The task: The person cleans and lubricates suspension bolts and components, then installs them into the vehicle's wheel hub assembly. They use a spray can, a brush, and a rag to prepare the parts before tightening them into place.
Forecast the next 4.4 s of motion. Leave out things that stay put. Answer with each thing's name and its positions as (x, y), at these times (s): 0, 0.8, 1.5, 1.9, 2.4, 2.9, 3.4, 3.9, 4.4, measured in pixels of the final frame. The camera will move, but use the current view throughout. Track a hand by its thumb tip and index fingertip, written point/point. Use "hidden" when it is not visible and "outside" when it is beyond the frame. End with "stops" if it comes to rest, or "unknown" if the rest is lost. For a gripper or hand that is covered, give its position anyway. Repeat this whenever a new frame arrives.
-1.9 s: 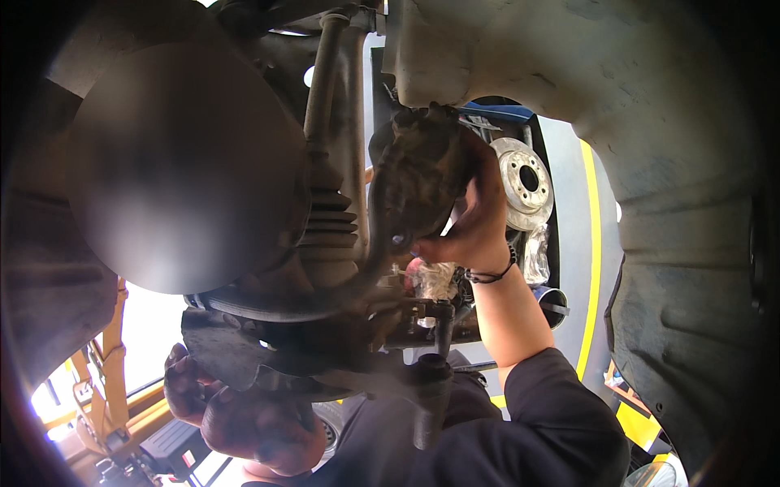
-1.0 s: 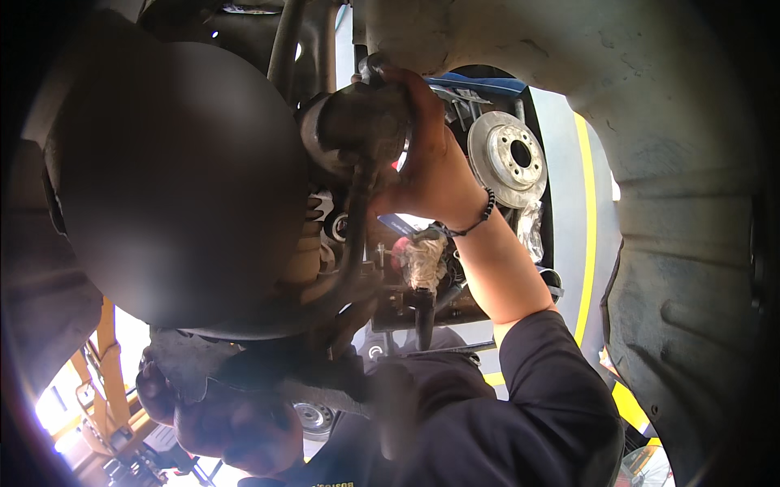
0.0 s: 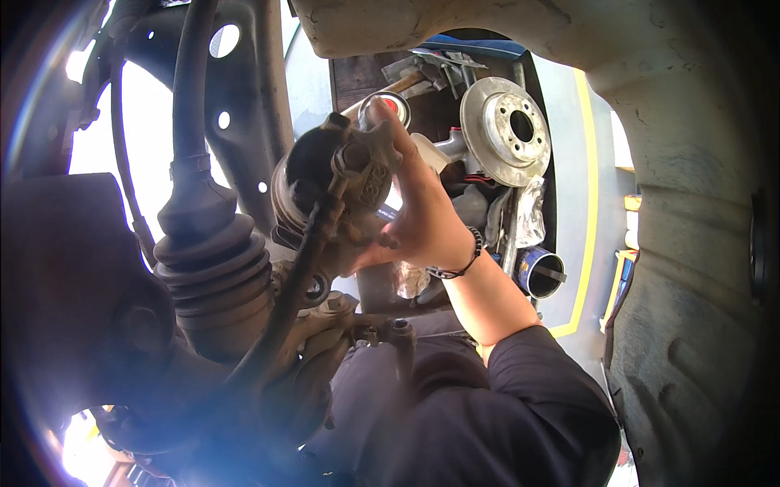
dirty green multicolored rag: (412, 280) (412, 280) (412, 280) (420, 249) (421, 310) (390, 286) (398, 259) (366, 256) (414, 328)
silver combination wrench: hidden hidden (461, 240) (514, 261) (473, 273) (438, 283) stops
left hand: outside (193, 353)/(170, 355) (248, 456)/(229, 442) (415, 250)/(404, 235) (415, 311)/(410, 300) (386, 290)/(376, 281) (387, 270)/(377, 251) (351, 265)/(346, 244) (395, 324)/(411, 303)
right hand: (344, 261)/(378, 107) (451, 206)/(447, 173) (462, 251)/(472, 243) (512, 268)/(507, 253) (443, 322)/(445, 315) (483, 259)/(490, 253) (483, 244)/(486, 232) (482, 246)/(487, 225) (433, 368)/(446, 348)

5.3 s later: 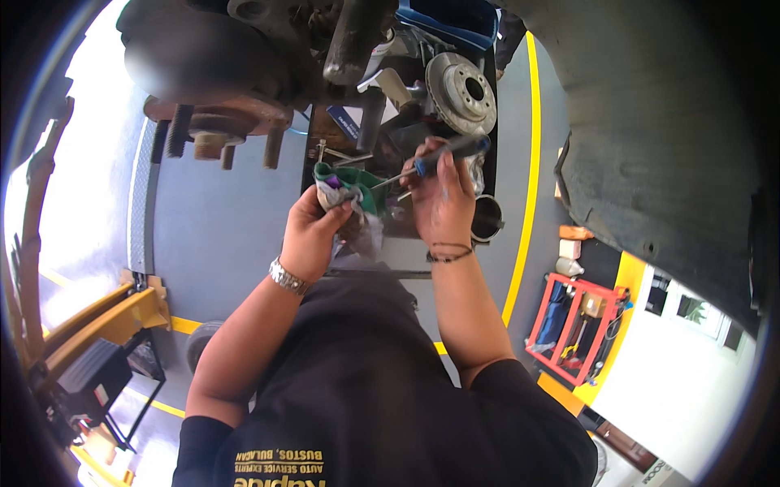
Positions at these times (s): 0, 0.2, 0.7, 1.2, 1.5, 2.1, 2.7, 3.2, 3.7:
brake caliper with hose: hidden hidden (348, 32) (342, 40) (343, 40) (349, 38) (428, 26) hidden hidden
dirty green multicolored rag: (350, 201) (355, 197) (356, 221) (355, 221) (359, 223) (361, 220) (345, 204) stops
screwdriver with black and blue handle: (423, 166) (469, 80) (398, 34) (387, 57) (398, 38) (392, 65) (506, 83) (708, 204) hidden
left hand: (341, 205)/(343, 189) (344, 212)/(342, 199) (340, 229)/(342, 210) (344, 237)/(345, 212) (346, 239)/(346, 212) (349, 238)/(347, 206) (353, 278)/(346, 281) unknown
right hand: (448, 155)/(434, 137) (488, 52)/(483, 43) (397, 4)/outside (388, 25)/(414, 10) (397, 8)/outside (416, 45)/(393, 27) (453, 59)/(429, 37) (729, 146)/(676, 75) unknown

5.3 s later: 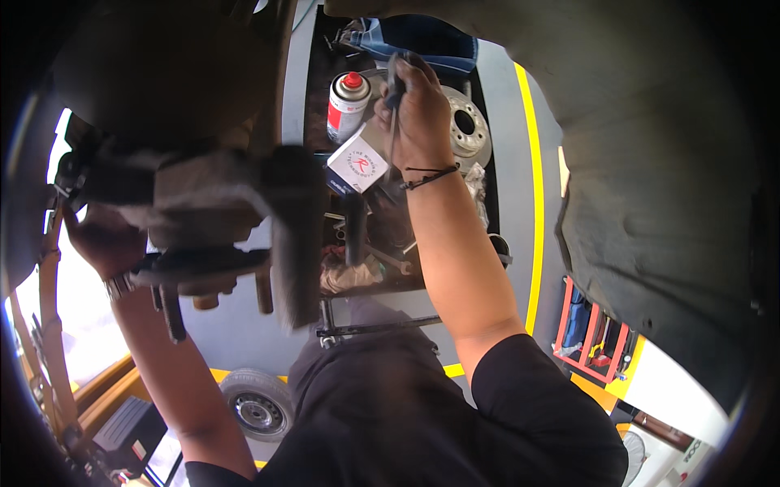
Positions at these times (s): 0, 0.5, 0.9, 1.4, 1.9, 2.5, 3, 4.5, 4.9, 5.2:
dirty green multicolored rag: (349, 272) (349, 272) (349, 272) (349, 272) (349, 272) (349, 272) (349, 272) (509, 337) (555, 287) (580, 233)
screwdriver with black and blue handle: (394, 112) (347, 110) (344, 116) (364, 144) (338, 161) (359, 139) (410, 139) (510, 362) (573, 326) (585, 267)
left hand: (70, 211)/(88, 184) (113, 190)/(100, 118) (178, 85)/(170, 49) (199, 82)/(189, 53) (200, 97)/(189, 71) (213, 129)/(199, 104) (342, 309)/(338, 299) (503, 313)/(510, 314) (551, 273)/(563, 266) (576, 209)/(585, 212)
right hand: (399, 65)/(398, 58) (330, 68)/(346, 40) (330, 72)/(341, 49) (362, 85)/(375, 59) (329, 91)/(334, 61) (350, 81)/(369, 55) (432, 102)/(442, 91) (506, 379)/(515, 364) (577, 339)/(568, 335) (588, 260)/(578, 264)

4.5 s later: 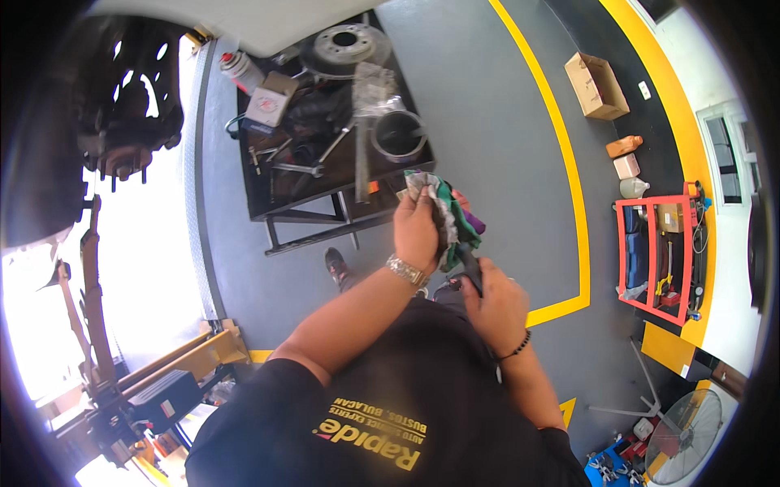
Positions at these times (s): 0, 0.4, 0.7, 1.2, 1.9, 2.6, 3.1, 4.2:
dirty green multicolored rag: (448, 219) (503, 126) (545, 64) outside outside outside outside outside
screwdriver with black and blue handle: (467, 258) (566, 203) (559, 125) (611, 13) outside outside outside outside
left hand: (424, 187)/(434, 186) (454, 114)/(479, 107) (502, 59)/(519, 59) outside outside outside outside outside
right hand: (465, 283)/(479, 262) (577, 220)/(565, 218) (557, 114)/(548, 125) (613, 15)/(600, 14) outside outside outside outside

